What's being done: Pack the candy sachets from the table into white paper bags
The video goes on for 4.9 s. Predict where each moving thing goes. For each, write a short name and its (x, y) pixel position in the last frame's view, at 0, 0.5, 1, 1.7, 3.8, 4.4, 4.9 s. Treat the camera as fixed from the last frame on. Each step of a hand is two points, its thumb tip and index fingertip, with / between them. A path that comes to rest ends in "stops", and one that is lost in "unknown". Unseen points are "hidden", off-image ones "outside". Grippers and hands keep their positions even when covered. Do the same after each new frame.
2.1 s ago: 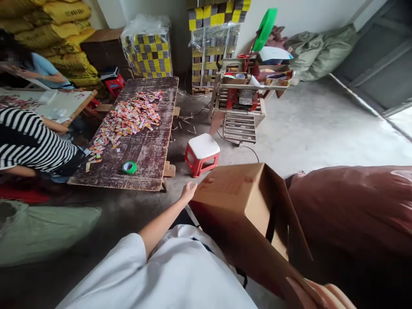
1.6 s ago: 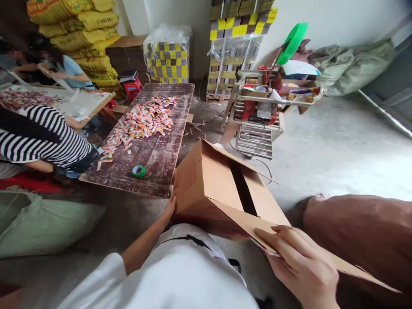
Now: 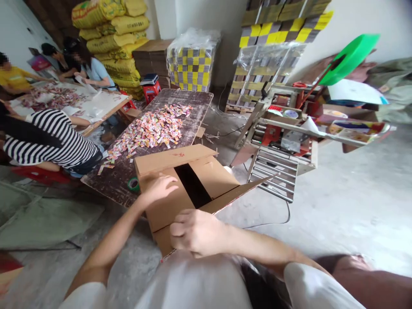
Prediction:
brown cardboard box: (187, 193) (193, 191) (192, 179) (181, 192) (164, 174) (161, 169) (164, 153)
left hand: (177, 187)/(177, 183) (192, 179)/(182, 184) (134, 155)/(140, 163) (152, 199)/(150, 197) (158, 201)/(153, 195) (157, 198)/(152, 197) (156, 197)/(150, 195)
right hand: (176, 244)/(181, 245) (170, 243)/(171, 242) (187, 222)/(185, 223) (167, 225)/(163, 228) (172, 199)/(165, 200) (175, 168)/(171, 170) (201, 131)/(197, 132)

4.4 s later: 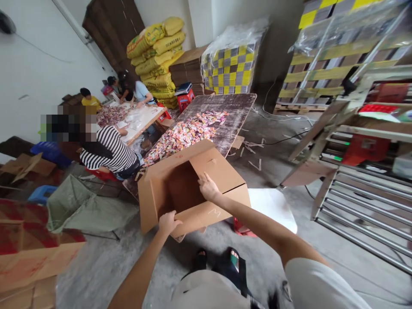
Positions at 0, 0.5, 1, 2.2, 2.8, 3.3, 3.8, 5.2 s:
brown cardboard box: (187, 189) (190, 173) (183, 185) (184, 192) (180, 192) (205, 191) (256, 195) (254, 193)
left hand: (181, 221)/(176, 218) (180, 220)/(175, 216) (179, 217)/(177, 219) (178, 220)/(177, 220) (180, 218)/(178, 219) (170, 197)/(167, 187) (214, 177)/(215, 170) (233, 199)/(231, 194)
right hand: (202, 191)/(198, 191) (236, 151)/(231, 151) (233, 173)/(238, 174) (237, 180)/(239, 180) (237, 180)/(240, 180) (262, 216)/(264, 217) (312, 254)/(308, 255) (278, 215)/(280, 213)

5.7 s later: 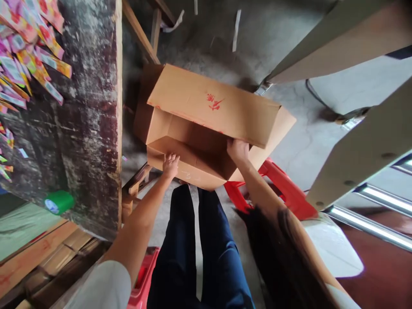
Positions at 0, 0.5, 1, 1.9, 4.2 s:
brown cardboard box: (203, 133) (204, 125) (197, 131) (181, 143) (179, 127)
small bunch of colorful candy sachets: hidden hidden hidden outside (156, 123)
left hand: (176, 166)/(179, 158) (176, 169)/(178, 162) (170, 167)/(169, 160) (86, 171)/(90, 162) (166, 156)/(165, 138)
right hand: (229, 141)/(233, 136) (234, 104)/(258, 75) unknown

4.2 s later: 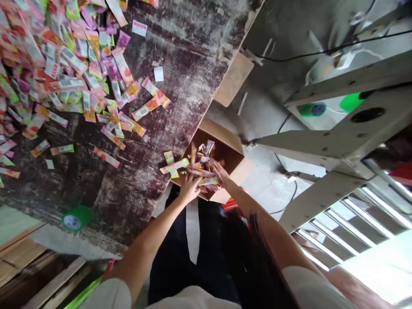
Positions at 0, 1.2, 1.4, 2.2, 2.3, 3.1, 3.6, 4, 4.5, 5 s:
small bunch of colorful candy sachets: (200, 167) hidden hidden (174, 173) (174, 173) (174, 173) (174, 173) (174, 173) hidden hidden
large bunch of colorful candy sachets: (64, 69) (74, 70) (85, 72) (107, 116) (118, 129) (149, 144) (145, 149) (148, 144) (154, 150) (120, 136)
left hand: (199, 191)/(200, 177) (64, 71)/(11, 41) (68, 73)/(30, 50) (111, 132)/(89, 115) (117, 140)/(96, 123) (146, 175)/(134, 164) (142, 195)/(125, 182) (166, 196)/(136, 185) (187, 202)/(186, 191) (130, 172)/(103, 162)

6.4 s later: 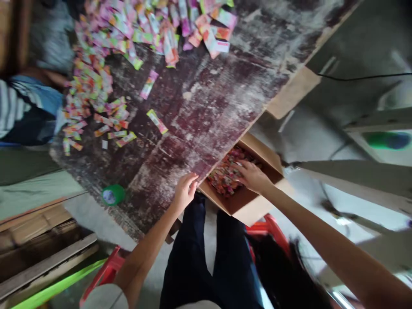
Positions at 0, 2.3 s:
handful of colorful candy sachets: (93, 99) (102, 107)
left hand: (194, 184)/(198, 178) (111, 121)/(104, 115)
right hand: (236, 177)/(230, 165) (182, 129)/(188, 117)

